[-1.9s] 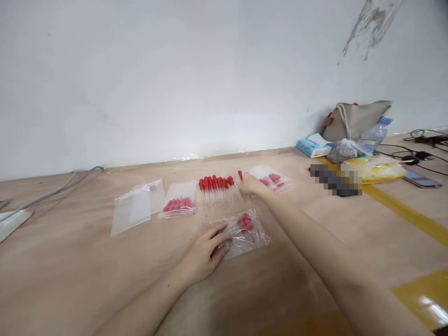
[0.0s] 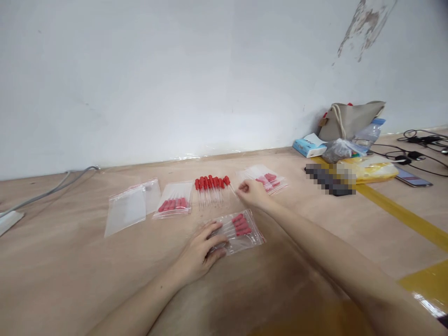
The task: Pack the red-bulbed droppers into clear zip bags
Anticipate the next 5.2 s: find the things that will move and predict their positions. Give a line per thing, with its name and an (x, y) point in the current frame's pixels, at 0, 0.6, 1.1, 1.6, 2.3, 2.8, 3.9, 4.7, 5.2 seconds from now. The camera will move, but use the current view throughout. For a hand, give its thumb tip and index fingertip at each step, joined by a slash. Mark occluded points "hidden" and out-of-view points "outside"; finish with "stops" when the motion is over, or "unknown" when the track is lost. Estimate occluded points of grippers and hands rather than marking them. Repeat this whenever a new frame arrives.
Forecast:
clear zip bag: (237, 232) (235, 233) (237, 231) (237, 232) (235, 232) (236, 230) (253, 201) (252, 181) (254, 180)
clear zip bag: (126, 212) (126, 212) (126, 212) (126, 212) (126, 212) (126, 212) (126, 212) (128, 207) (224, 225)
red-bulbed dropper: (230, 186) (247, 184) (269, 212) (256, 230) (244, 234) (243, 236) hidden hidden hidden
left hand: (223, 250)/(228, 243) (224, 249)/(231, 241) (222, 246)/(231, 239) (224, 249)/(231, 234) (224, 249)/(231, 234) (224, 248)/(230, 233) (203, 223)/(203, 208) (135, 210)/(134, 213) (211, 240)/(221, 225)
right hand: (238, 192)/(240, 191) (246, 186)/(245, 178) (269, 209)/(270, 203) (266, 228)/(260, 227) (251, 231)/(254, 231) (253, 228)/(257, 224) (269, 189)/(264, 190) (255, 183)/(259, 178) (232, 186)/(232, 186)

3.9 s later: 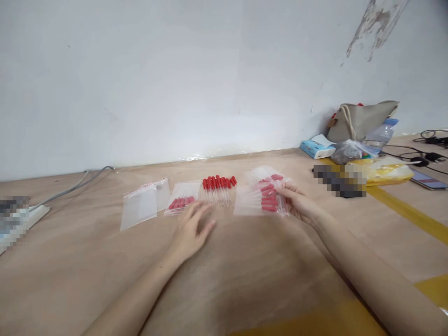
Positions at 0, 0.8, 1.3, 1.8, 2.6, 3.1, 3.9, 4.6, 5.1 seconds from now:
clear zip bag: (260, 198) (259, 179) stops
clear zip bag: (139, 207) (140, 204) (231, 222) (238, 231) stops
red-bulbed dropper: hidden hidden hidden (238, 180) (260, 209) (246, 226) (240, 234) stops
red-bulbed dropper: hidden hidden hidden (236, 187) (236, 187) (236, 187) (238, 186) (275, 203) (268, 206)
left hand: (210, 220)/(210, 206) (146, 206)/(145, 209) (218, 237)/(227, 223) (222, 251)/(236, 233) (226, 250)/(235, 229) (226, 250)/(237, 231) (225, 243)/(232, 233) stops
right hand: (275, 189)/(271, 189) (262, 183)/(265, 178) (238, 186)/(238, 185) (235, 182)/(234, 179) (265, 205)/(268, 201) (253, 227)/(254, 225) (241, 187)/(240, 186) (274, 200)/(281, 188) (266, 205)/(273, 199)

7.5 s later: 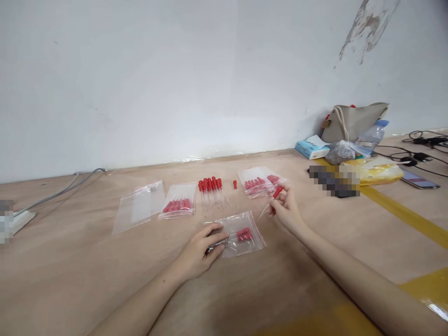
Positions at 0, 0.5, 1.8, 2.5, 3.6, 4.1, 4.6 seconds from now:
red-bulbed dropper: (272, 200) (266, 210) (236, 227) stops
red-bulbed dropper: (235, 190) (235, 190) (235, 190) (238, 187) (268, 209) (265, 210) (247, 227)
right hand: (269, 200)/(276, 185) (263, 209)/(270, 200) (253, 224)/(248, 219) (238, 184)/(240, 171) (268, 209)/(276, 199) (266, 210)/(273, 202) (255, 226)/(251, 225)

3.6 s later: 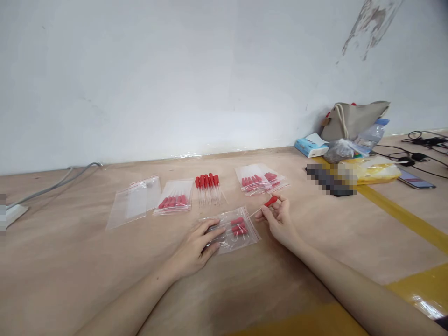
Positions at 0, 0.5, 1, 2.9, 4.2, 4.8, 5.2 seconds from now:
red-bulbed dropper: (264, 206) (261, 208) (243, 224) hidden hidden hidden hidden
red-bulbed dropper: hidden hidden hidden (227, 187) (254, 217) (242, 225) (236, 224)
left hand: (217, 242)/(227, 229) (217, 243)/(226, 226) (217, 243)/(225, 225) (218, 248)/(225, 229) stops
right hand: (264, 206)/(273, 196) (263, 208)/(270, 200) (251, 223)/(247, 222) (227, 196)/(224, 192) (260, 214)/(263, 213) (252, 220)/(247, 219) (254, 214)/(251, 216)

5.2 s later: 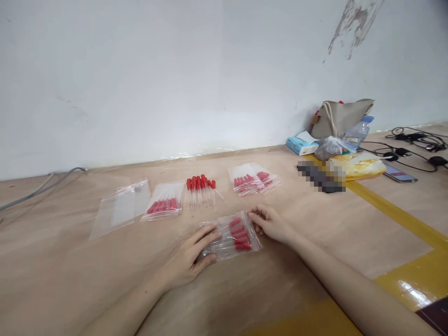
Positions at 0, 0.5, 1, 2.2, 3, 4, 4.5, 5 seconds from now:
clear zip bag: (230, 235) (246, 223) (254, 179) stops
clear zip bag: (113, 213) (113, 213) (113, 213) (118, 203) (240, 238) (237, 235) stops
red-bulbed dropper: hidden hidden hidden (220, 187) (275, 191) (276, 204) (271, 209) (261, 226)
left hand: (212, 254)/(221, 235) (210, 251)/(217, 227) (211, 253)/(218, 231) (120, 205)/(118, 204) (217, 263)/(227, 239) (214, 256)/(223, 237) (214, 256)/(223, 237) unknown
right hand: (247, 214)/(244, 217) (260, 209)/(253, 209) (268, 171)/(270, 175) (226, 189)/(225, 187) (267, 202)/(268, 197) (273, 202)/(279, 201) (268, 207)/(275, 198) (269, 226)/(268, 222)

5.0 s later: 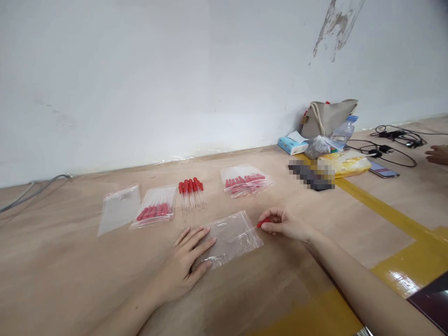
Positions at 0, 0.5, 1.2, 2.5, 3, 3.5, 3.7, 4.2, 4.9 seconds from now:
clear zip bag: (229, 239) (231, 238) (229, 235) (223, 240) (221, 241) (220, 242) (222, 240) (228, 236) (226, 236)
red-bulbed dropper: (255, 228) (244, 235) (240, 238) (233, 244) stops
red-bulbed dropper: hidden hidden (203, 192) (203, 192) (202, 189) (219, 186) (227, 185) (265, 207) (236, 235)
right hand: (263, 227)/(261, 223) (255, 227)/(251, 234) (251, 223)/(257, 226) (203, 195)/(206, 188) (204, 193)/(205, 189) unknown

